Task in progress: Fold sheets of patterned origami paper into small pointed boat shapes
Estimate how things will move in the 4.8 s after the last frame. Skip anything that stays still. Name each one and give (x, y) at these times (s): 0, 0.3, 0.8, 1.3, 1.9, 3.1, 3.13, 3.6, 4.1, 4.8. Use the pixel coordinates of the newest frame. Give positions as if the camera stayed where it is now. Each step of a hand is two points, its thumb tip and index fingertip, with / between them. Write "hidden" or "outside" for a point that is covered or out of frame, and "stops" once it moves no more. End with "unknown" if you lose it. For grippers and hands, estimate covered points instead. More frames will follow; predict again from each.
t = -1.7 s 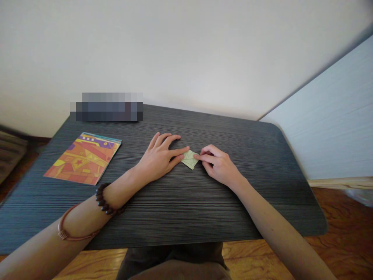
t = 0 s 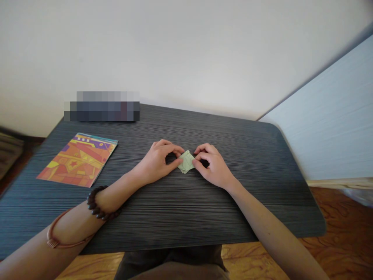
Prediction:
left hand: (182, 160)/(185, 153) (184, 161)/(185, 150) (182, 162)/(180, 160) (179, 164)/(180, 164) (174, 168)/(179, 167) (183, 173)/(176, 168) (183, 173)/(177, 166) (184, 169)/(182, 163) (184, 163)/(183, 161) (185, 162)/(183, 162)
right hand: (195, 161)/(196, 165) (193, 161)/(191, 156) (191, 162)/(191, 162) (191, 166)/(190, 164) (196, 169)/(187, 167) (199, 167)/(189, 164) (198, 167)/(189, 163) (191, 168)/(190, 163) (196, 162)/(192, 161) (198, 160)/(198, 167)

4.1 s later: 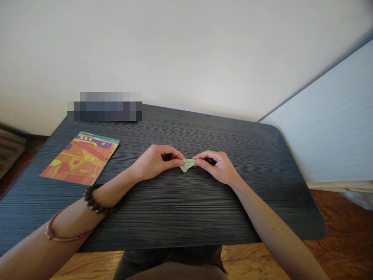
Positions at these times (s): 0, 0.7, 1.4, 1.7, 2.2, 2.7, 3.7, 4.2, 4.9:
light green patterned origami paper: (187, 164) (188, 163) (187, 168) (186, 165) (187, 164) (186, 164) (186, 161) (185, 154) (188, 160)
left hand: (185, 163)/(184, 161) (185, 162)/(184, 162) (188, 163)/(186, 165) (185, 160)/(185, 162) (182, 159)/(185, 154) (183, 161)/(183, 163) (185, 158)/(185, 171) (186, 152)/(187, 148) (185, 158)/(189, 149)
right hand: (197, 163)/(193, 161) (199, 160)/(199, 168) (193, 165)/(193, 170) (194, 162)/(194, 170) (196, 160)/(197, 172) (194, 163)/(196, 172) (195, 160)/(196, 169) (186, 170)/(192, 170) (192, 161)/(196, 170)

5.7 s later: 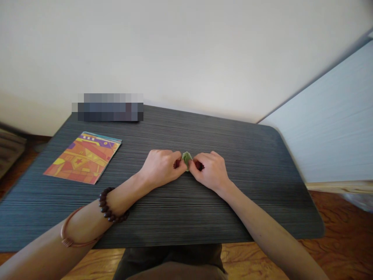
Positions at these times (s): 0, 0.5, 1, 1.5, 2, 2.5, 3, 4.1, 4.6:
left hand: (182, 161)/(174, 167) (183, 159)/(173, 163) (186, 159)/(173, 164) (185, 160)/(174, 164) (186, 160)/(174, 165) (188, 159)/(173, 164) (184, 159)/(174, 162) (191, 155)/(192, 154) (189, 165)/(191, 155)

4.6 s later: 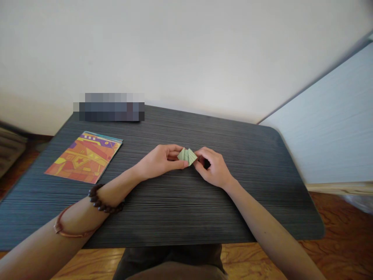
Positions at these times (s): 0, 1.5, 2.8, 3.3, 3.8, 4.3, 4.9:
light green patterned origami paper: (187, 156) (189, 158) (188, 163) (187, 165) (187, 166) (188, 167) (186, 156)
left hand: (189, 165)/(191, 155) (193, 167)/(190, 158) (193, 164)/(189, 164) (189, 162)/(187, 162) (189, 161)/(186, 161) (189, 161)/(187, 163) (182, 147)/(181, 148)
right hand: (196, 163)/(194, 162) (197, 157)/(197, 164) (192, 159)/(193, 163) (193, 160)/(191, 161) (194, 160)/(191, 162) (192, 161)/(191, 164) (198, 155)/(196, 155)

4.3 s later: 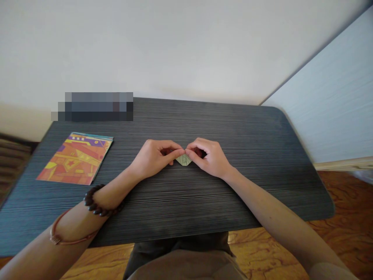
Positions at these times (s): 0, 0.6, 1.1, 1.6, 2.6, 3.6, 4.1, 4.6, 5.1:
light green patterned origami paper: (184, 159) (181, 147) (182, 140) (183, 145) (180, 146) (181, 147) (182, 147) (183, 147) (184, 151)
left hand: (185, 152)/(184, 154) (174, 138)/(175, 139) (168, 132)/(168, 134) (177, 152)/(179, 152) (176, 151)/(174, 145) (176, 152)/(178, 145) (175, 151)/(175, 152) (175, 149)/(169, 147) (177, 153)/(178, 149)
right hand: (188, 152)/(188, 155) (194, 145)/(192, 145) (200, 143)/(197, 140) (197, 147)/(193, 144) (190, 152)/(189, 152) (189, 154)/(187, 150) (191, 153)/(188, 151) (193, 150)/(197, 149) (193, 150)/(192, 148)

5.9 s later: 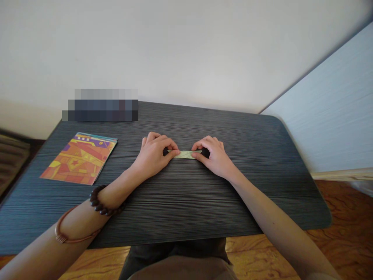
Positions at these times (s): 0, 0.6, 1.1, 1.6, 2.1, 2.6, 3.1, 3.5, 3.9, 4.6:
left hand: (178, 152)/(176, 151) (179, 154)/(178, 154) (175, 154)/(176, 154) (176, 163)/(187, 158) (173, 159)/(180, 160) (181, 161)/(185, 155) (181, 160)/(183, 157) (180, 156)/(181, 166) (179, 157)/(180, 164) (180, 160)/(183, 161)
right hand: (193, 154)/(193, 151) (196, 160)/(189, 162) (198, 159)/(193, 162) (196, 163)/(191, 163) (197, 160)/(192, 161) (189, 160)/(189, 153) (189, 160)/(187, 158) (190, 157)/(191, 158) (192, 154)/(194, 158) (190, 161)/(189, 162)

